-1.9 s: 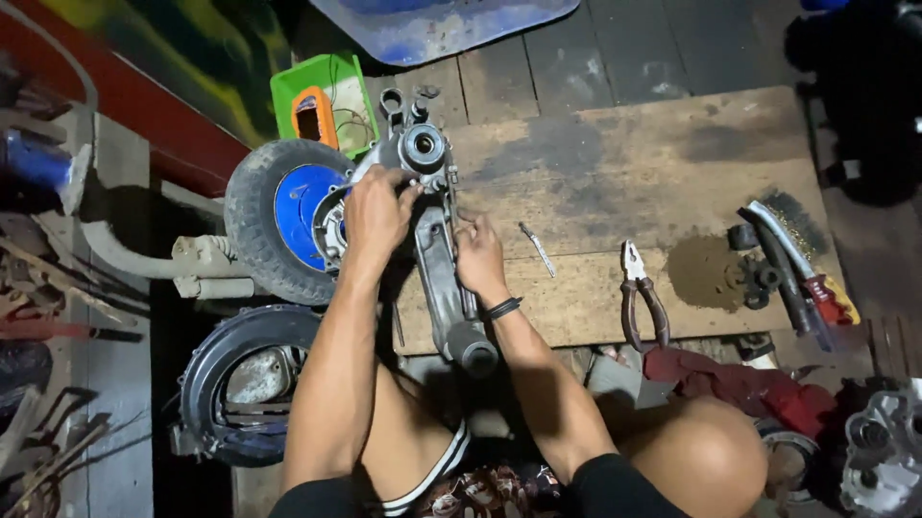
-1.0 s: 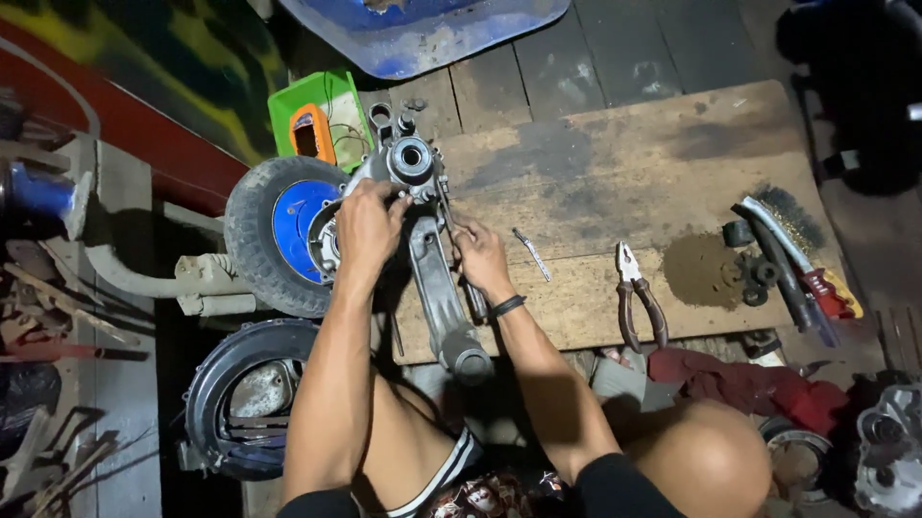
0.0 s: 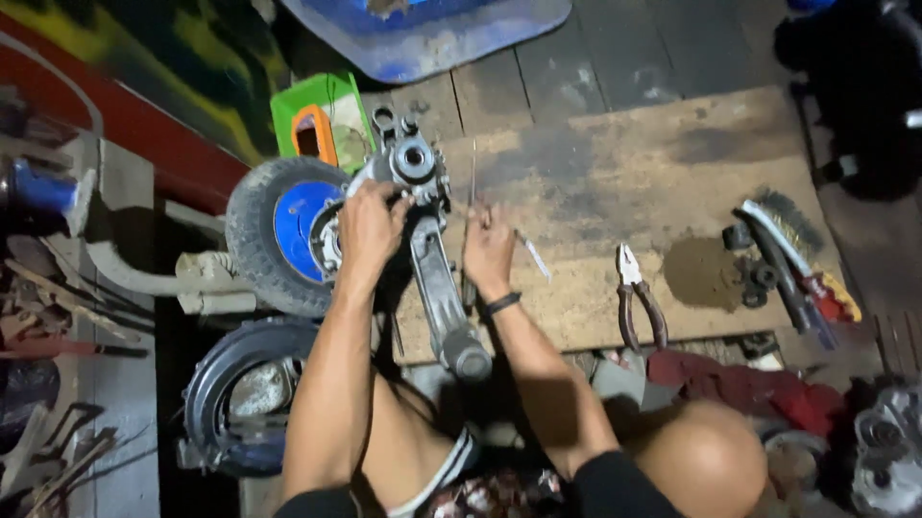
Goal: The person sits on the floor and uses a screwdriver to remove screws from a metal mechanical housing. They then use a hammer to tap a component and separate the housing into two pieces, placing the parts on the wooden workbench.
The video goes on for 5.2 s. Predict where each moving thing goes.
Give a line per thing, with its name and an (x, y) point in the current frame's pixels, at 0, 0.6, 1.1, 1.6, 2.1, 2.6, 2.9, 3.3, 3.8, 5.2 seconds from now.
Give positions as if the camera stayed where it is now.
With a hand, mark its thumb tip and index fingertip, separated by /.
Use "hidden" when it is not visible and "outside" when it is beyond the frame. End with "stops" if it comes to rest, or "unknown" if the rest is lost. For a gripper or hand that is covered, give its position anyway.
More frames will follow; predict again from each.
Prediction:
long black-handled screwdriver: (471, 223) (452, 245) (446, 235) (455, 255) (557, 230) (559, 242) stops
small thin metal scraper blade: (533, 255) (533, 255) (533, 255) (533, 255) (533, 255) (503, 233) (454, 163) (451, 164) (446, 214) (441, 179)
right hand: (466, 214)/(469, 229) (450, 239)/(455, 245) (448, 237)/(448, 235) (467, 213)/(472, 208) (560, 223)/(572, 215) (514, 231)/(521, 219) (467, 173)/(467, 168) (460, 175)/(458, 170) (452, 208)/(456, 207) (456, 185)/(461, 180)

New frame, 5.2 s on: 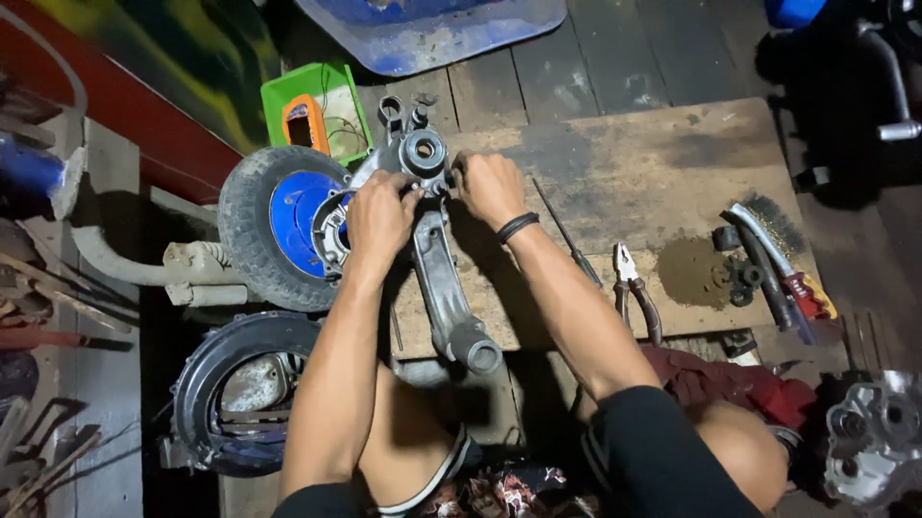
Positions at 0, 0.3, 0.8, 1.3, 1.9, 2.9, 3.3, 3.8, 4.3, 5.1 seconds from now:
small thin metal scraper blade: (451, 174) (448, 182) (451, 182) (455, 183) (456, 170) (449, 180) (455, 167) (454, 171) (462, 208) (466, 178)
right hand: (464, 181)/(468, 176) (464, 193)/(473, 181) (458, 190)/(469, 189) (466, 188)/(469, 186) (467, 175)/(467, 172) (460, 181)/(463, 183) (466, 177)/(467, 176) (465, 182)/(465, 182) (468, 208)/(472, 209) (479, 179)/(484, 177)

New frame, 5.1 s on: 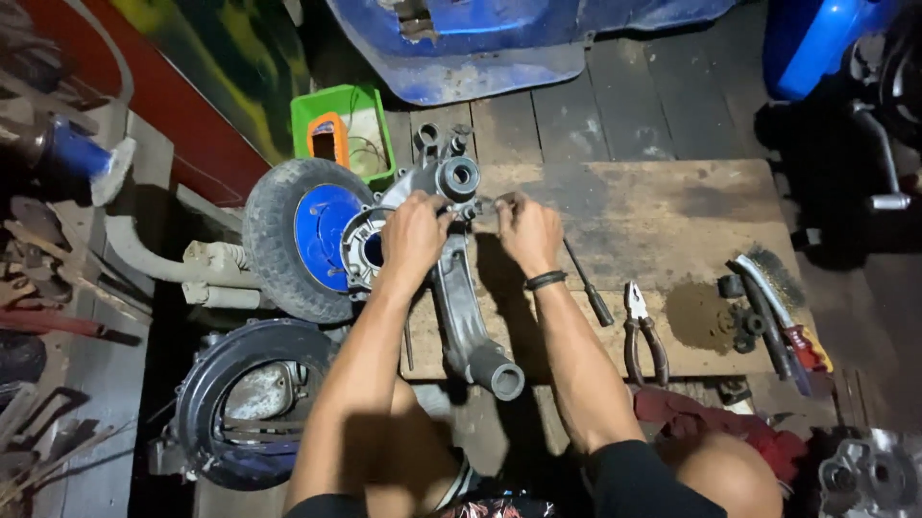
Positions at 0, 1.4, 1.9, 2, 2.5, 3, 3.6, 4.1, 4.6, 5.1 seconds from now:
small thin metal scraper blade: (493, 201) (502, 218) (501, 231) (504, 220) (508, 210) (503, 214) (488, 206) (484, 201) (490, 196) (503, 205)
right hand: (504, 203)/(507, 202) (510, 213)/(514, 218) (510, 224)/(514, 226) (511, 221)/(510, 227) (516, 214)/(517, 213) (505, 213)/(508, 220) (493, 210)/(502, 210) (502, 203)/(509, 212) (511, 207)/(520, 206) (512, 206)/(512, 210)

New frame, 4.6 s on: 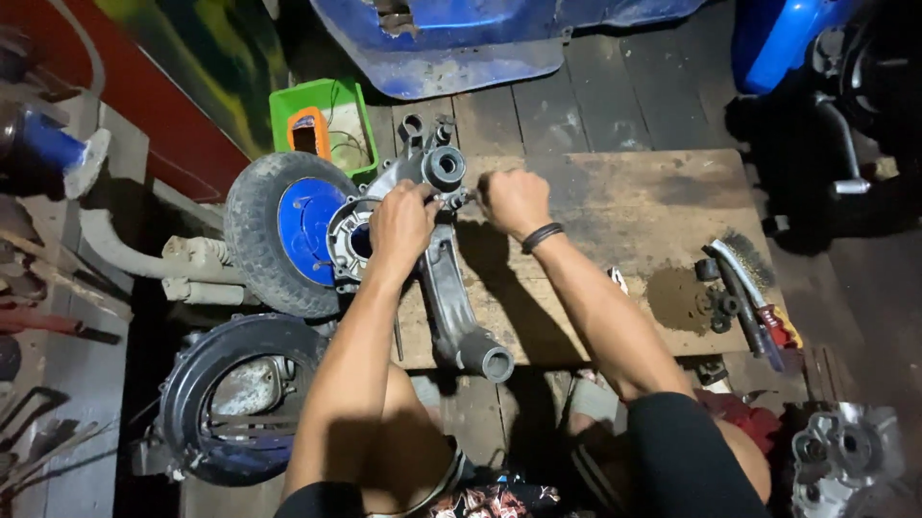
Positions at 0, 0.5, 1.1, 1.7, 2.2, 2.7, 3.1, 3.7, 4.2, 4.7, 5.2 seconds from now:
gray metal engine housing: (439, 237) (437, 244) (440, 236) (428, 247) (429, 245) (432, 241) (430, 245) (440, 243) (462, 249) stops
small thin metal scraper blade: (474, 191) (488, 200) (483, 228) (599, 250) (595, 254) (587, 248) (574, 246) (579, 238) (560, 218) (530, 218) (534, 229)
left hand: (435, 209)/(433, 200) (434, 210)/(432, 201) (434, 211)/(432, 200) (352, 238)/(344, 238) (346, 248)/(302, 241) (345, 257)/(323, 254) (346, 260)/(327, 260) (353, 255)/(338, 248) (410, 236)/(370, 224) (423, 238)/(376, 220) (427, 239)/(378, 220)
right hand: (495, 201)/(504, 200) (496, 201)/(496, 205) (495, 218)/(501, 225) (609, 257)/(628, 251) (604, 259)/(623, 262) (588, 255)/(605, 250) (576, 252)/(578, 243) (585, 254)/(607, 250) (573, 229)/(573, 217) (536, 237)/(543, 222) (538, 241)/(547, 233)

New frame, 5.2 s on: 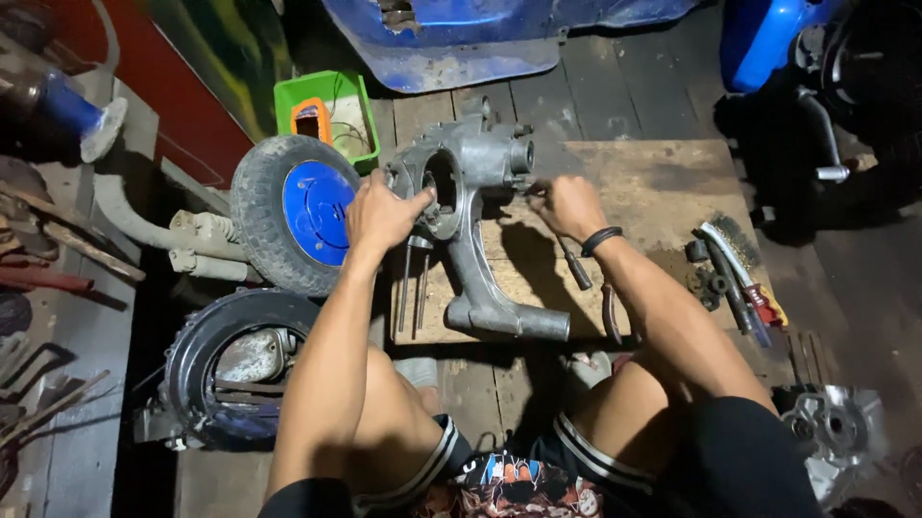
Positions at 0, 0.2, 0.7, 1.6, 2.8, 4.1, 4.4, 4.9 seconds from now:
gray metal engine housing: (467, 210) (465, 209) (475, 209) (460, 213) (444, 210) stops
left hand: (433, 195)/(386, 182) (436, 195)/(388, 183) (465, 187)/(405, 169) (434, 195)/(386, 186) (386, 210)/(364, 211) (381, 209)/(361, 211) (385, 207)/(362, 207) (397, 201)/(363, 198)
right hand: (533, 206)/(542, 200) (525, 215)/(538, 206) (533, 200)/(552, 198) (487, 201)/(491, 193) (464, 203)/(483, 199) (470, 247)/(480, 231) (475, 259)/(481, 238) (485, 225)/(475, 219)

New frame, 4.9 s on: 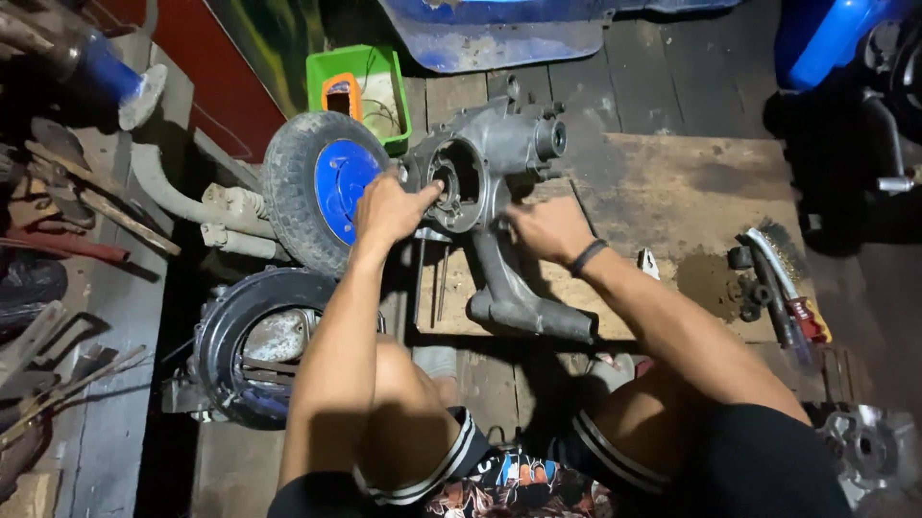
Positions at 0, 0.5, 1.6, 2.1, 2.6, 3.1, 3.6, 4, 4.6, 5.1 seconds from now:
gray metal engine housing: (488, 196) (487, 195) (489, 192) (487, 191) (489, 196) (494, 201) (517, 208) (522, 207) (529, 207) (538, 203)
small thin metal scraper blade: hidden hidden hidden hidden hidden hidden (605, 184) (640, 200) (652, 211) (656, 206)
left hand: (438, 187)/(401, 181) (432, 188)/(401, 185) (444, 183)/(405, 180) (443, 184)/(405, 180) (442, 188)/(406, 180) (458, 184)/(412, 159) (524, 183)/(486, 127) (530, 180)/(487, 130) (551, 174)/(506, 125) (562, 166)/(522, 116)
right hand: (523, 217)/(513, 210) (512, 240)/(502, 236) (513, 226)/(494, 217) (528, 216)/(523, 200) (508, 240)/(510, 226) (537, 219)/(529, 207) (613, 199)/(622, 186) (652, 214)/(656, 206) (666, 212)/(661, 217) (662, 222)/(662, 220)

